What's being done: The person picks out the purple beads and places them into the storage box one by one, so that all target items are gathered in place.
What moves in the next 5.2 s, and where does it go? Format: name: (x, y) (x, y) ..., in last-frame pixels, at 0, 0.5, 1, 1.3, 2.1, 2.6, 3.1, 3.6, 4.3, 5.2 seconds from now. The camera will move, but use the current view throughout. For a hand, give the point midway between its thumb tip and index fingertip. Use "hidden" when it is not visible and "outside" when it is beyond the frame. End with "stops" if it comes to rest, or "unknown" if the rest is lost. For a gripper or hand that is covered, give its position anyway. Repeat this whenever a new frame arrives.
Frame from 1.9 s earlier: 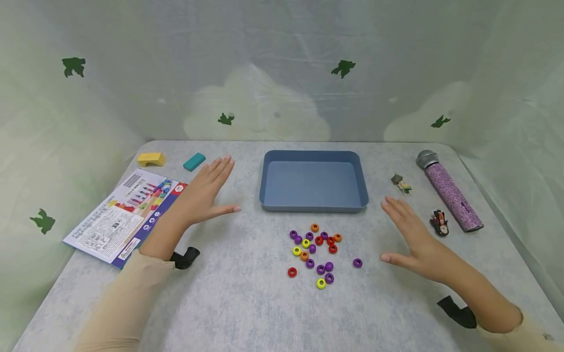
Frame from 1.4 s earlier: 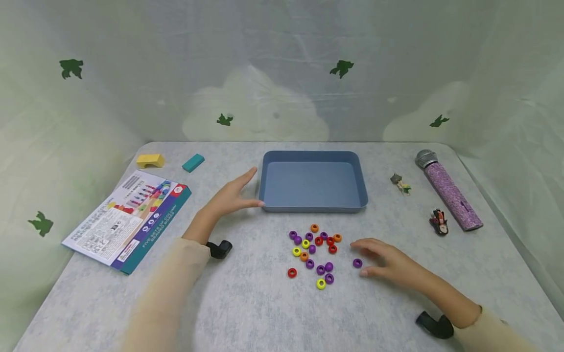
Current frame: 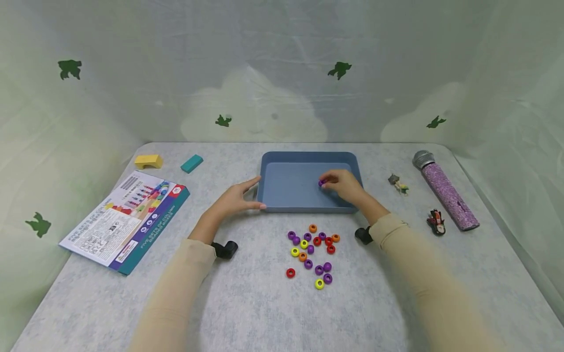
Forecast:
purple bead: (322, 236) (322, 236) (322, 236) (322, 236) (326, 194) stops
purple bead: (308, 237) (308, 237) (308, 237) (308, 237) (308, 237) (308, 237) (308, 237) (307, 237) (311, 219) (328, 182)
right hand: (313, 183) (309, 185) (310, 224) (310, 237) (317, 197) (319, 190) (312, 193) (299, 235) (301, 220) (318, 183)

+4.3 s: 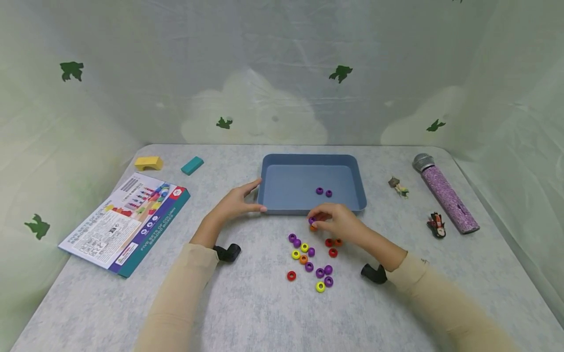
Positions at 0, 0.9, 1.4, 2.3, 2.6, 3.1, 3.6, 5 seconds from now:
purple bead: (312, 221) (329, 184) stops
purple bead: (311, 252) (311, 252) (311, 252) (310, 254) (313, 230) (326, 190) hidden (344, 209)
purple bead: (292, 238) (292, 238) (292, 238) (292, 238) (292, 238) (292, 238) (292, 238) (295, 218)
right hand: (302, 222) (318, 185) (315, 190) (299, 255) (304, 231) (315, 190) (313, 191) (286, 219)

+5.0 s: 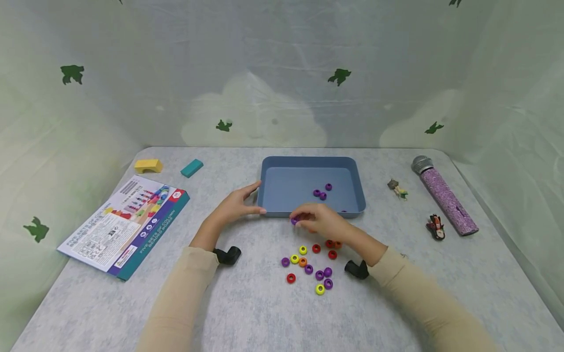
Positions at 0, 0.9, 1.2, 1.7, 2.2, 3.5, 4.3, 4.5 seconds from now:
purple bead: (294, 220) (332, 195) stops
purple bead: (328, 272) (328, 272) (328, 272) (328, 272) (327, 272) (333, 201) (326, 210) (326, 210)
right hand: (286, 221) (320, 194) (320, 198) (317, 261) (318, 272) (321, 199) (317, 286) (317, 287)

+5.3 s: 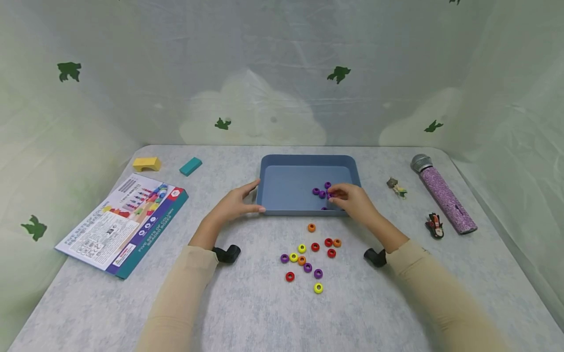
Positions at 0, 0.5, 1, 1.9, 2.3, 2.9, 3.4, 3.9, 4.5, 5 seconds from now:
purple bead: (318, 274) (318, 274) (318, 274) (318, 272) (324, 213) (326, 199) stops
purple bead: (308, 267) (308, 267) (308, 267) (308, 267) (308, 267) (308, 267) (308, 267) (306, 268) (312, 230) (321, 195)
right hand: (320, 196) (319, 197) (316, 215) (307, 271) (315, 216) (315, 201) (307, 212) (297, 270) (304, 232) (311, 196)

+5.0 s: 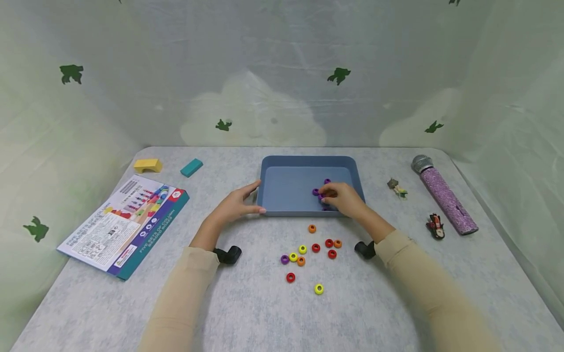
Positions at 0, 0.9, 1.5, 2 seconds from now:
purple bead: (285, 259) (285, 259) (284, 257) (294, 222)
right hand: (311, 197) (286, 232) (272, 259) (284, 224)

